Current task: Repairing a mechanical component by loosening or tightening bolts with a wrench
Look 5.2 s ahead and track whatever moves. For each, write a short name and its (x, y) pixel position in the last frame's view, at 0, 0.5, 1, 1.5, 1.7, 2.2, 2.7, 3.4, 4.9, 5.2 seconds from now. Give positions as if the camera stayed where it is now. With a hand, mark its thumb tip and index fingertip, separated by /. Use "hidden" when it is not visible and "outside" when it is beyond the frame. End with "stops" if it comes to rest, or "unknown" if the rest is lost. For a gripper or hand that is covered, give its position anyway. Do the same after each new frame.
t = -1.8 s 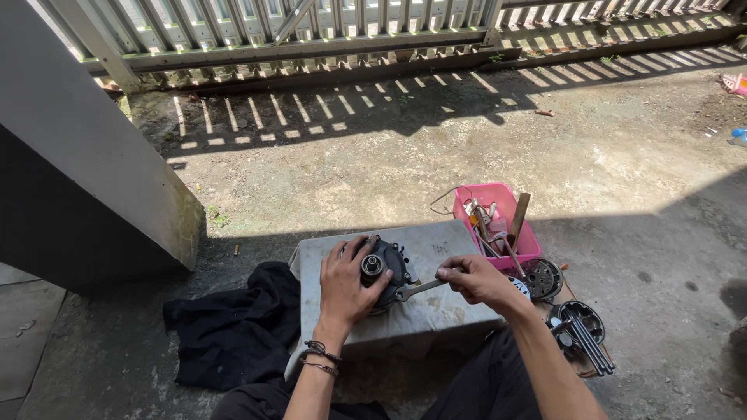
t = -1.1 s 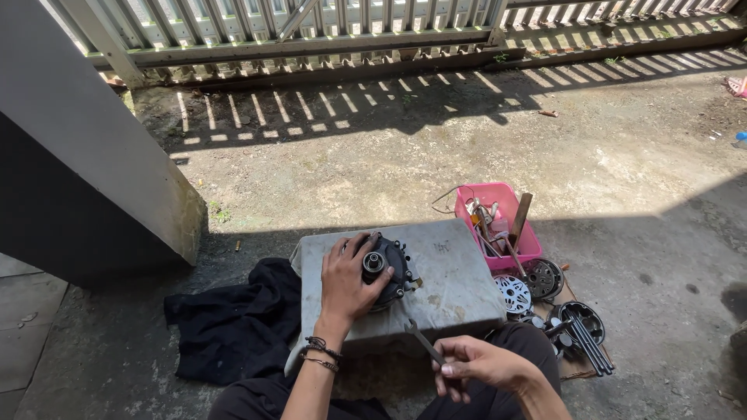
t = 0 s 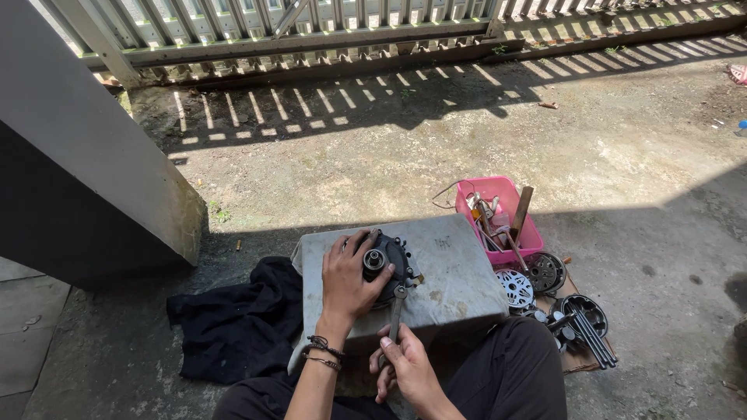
steel open-end wrench: (394, 328) (435, 275) (431, 250) (427, 326) (417, 335) (392, 325) (383, 325) (439, 306) (398, 337) (387, 330)
right hand: (385, 339)/(380, 334) (440, 264)/(442, 262) (444, 224)/(440, 233) (440, 349)/(426, 340) (413, 356)/(409, 351) (382, 341)/(378, 335) (373, 338)/(368, 336) (453, 308)/(445, 310) (397, 360)/(394, 352) (379, 347)/(377, 334)

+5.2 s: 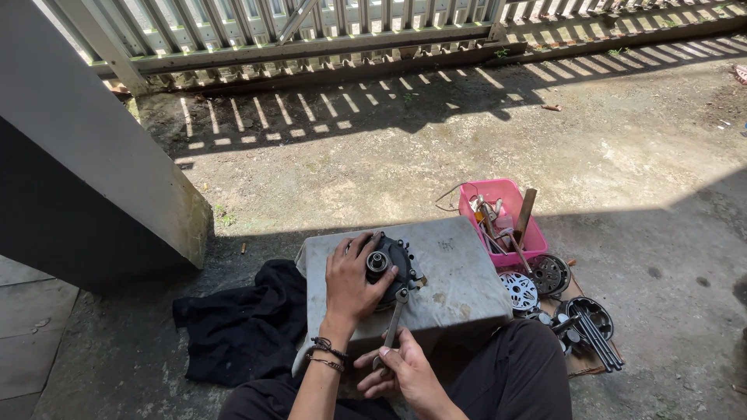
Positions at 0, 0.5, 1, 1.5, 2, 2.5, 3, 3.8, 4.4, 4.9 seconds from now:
steel open-end wrench: (392, 330) (402, 328) (426, 264) (452, 258) (434, 325) (421, 328) (404, 327) (405, 324) (409, 255) (445, 254)
left hand: (396, 269)/(379, 236) (396, 269)/(379, 235) (397, 272)/(374, 232) (403, 272)/(338, 219) (371, 279)/(341, 240) (350, 279)/(350, 249) (357, 274)/(347, 252) stops
right hand: (384, 347)/(382, 335) (397, 340)/(393, 339) (426, 244)/(428, 242) (474, 237)/(468, 242) (446, 344)/(435, 334) (420, 348)/(415, 342) (402, 348)/(398, 336) (402, 337)/(395, 333) (403, 225)/(407, 233) (464, 248)/(446, 242)

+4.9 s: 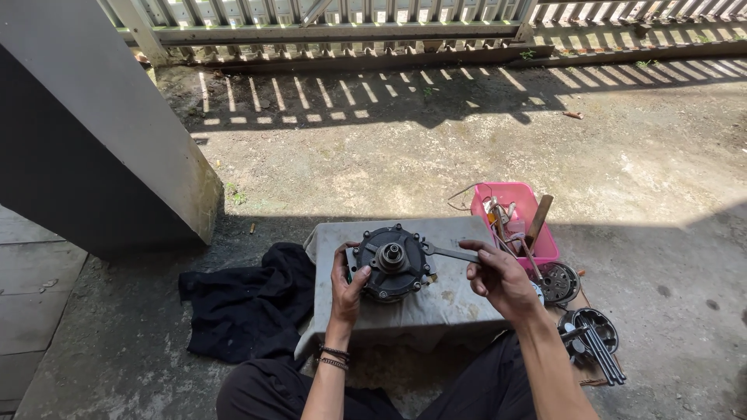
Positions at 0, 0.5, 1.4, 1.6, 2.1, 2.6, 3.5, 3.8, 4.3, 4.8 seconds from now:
steel open-end wrench: (462, 255) (426, 333) (405, 326) (417, 325) (441, 260) (435, 247) (427, 329) (416, 327) (416, 324) (434, 258)
left hand: (371, 268)/(362, 245) (373, 272)/(353, 228) (372, 276)/(369, 243) stops
right hand: (482, 251)/(464, 244) (429, 352)/(422, 344) (400, 338)/(400, 328) (416, 335)/(409, 328) (446, 236)/(448, 246) (452, 217)/(444, 227) (430, 353)/(427, 337) (416, 349)/(416, 334) (413, 337)/(408, 331) (436, 231)/(438, 236)

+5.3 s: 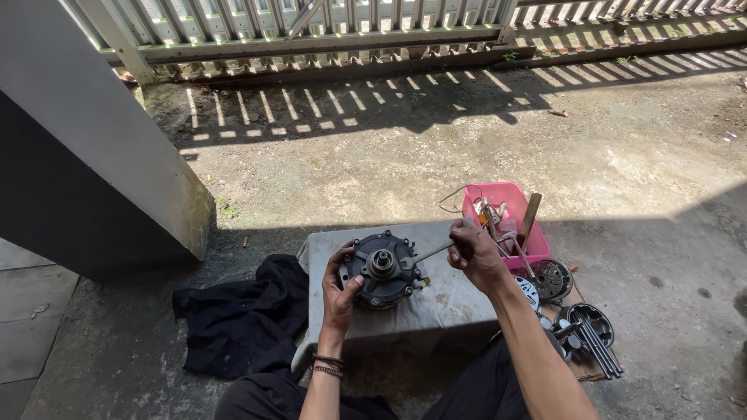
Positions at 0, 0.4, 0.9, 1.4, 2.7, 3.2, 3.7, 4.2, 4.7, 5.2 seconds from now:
steel open-end wrench: (437, 251) (435, 325) (401, 328) (413, 332) (431, 349) (408, 344) (382, 323) (423, 330) (457, 301) (401, 342)
right hand: (451, 226)/(451, 231) (437, 346)/(430, 337) (396, 347)/(397, 343) (413, 341)/(411, 340) (451, 352)/(431, 340) (403, 355)/(403, 351) (374, 327)/(368, 316) (420, 331)/(416, 335) (469, 304)/(452, 294) (400, 351)/(393, 347)

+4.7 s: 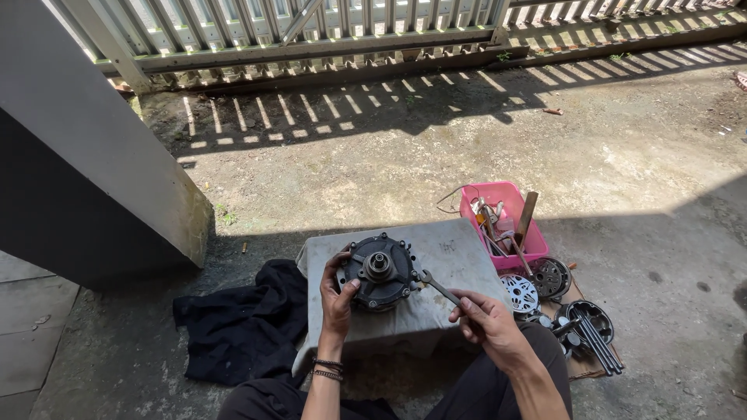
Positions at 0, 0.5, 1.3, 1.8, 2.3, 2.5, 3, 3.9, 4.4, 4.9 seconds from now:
steel open-end wrench: (453, 299) (399, 341) (376, 320) (376, 320) (380, 318) (416, 330) (442, 312) (380, 324) (372, 317) (373, 312)
right hand: (465, 301)/(448, 292) (397, 350)/(391, 347) (368, 322)/(365, 323) (367, 320)/(364, 318) (375, 319)/(370, 318) (413, 330)/(405, 337) (450, 317)/(441, 314) (376, 326)/(369, 317) (366, 318)/(359, 312) (369, 314)/(356, 307)

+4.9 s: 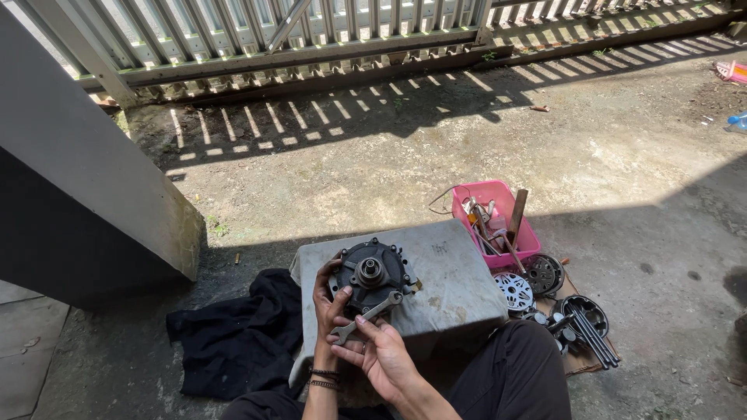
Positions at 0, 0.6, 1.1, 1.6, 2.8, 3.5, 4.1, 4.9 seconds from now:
steel open-end wrench: (366, 316) (384, 332) (447, 299) (385, 343) (454, 287) (398, 342) (376, 331) (435, 309)
right hand: (362, 318)/(349, 312) (381, 334)/(373, 335) (454, 302)/(448, 305) (385, 344)/(378, 336) (460, 288)/(457, 287) (392, 352)/(385, 346) (369, 336)/(363, 328) (446, 306)/(442, 316)

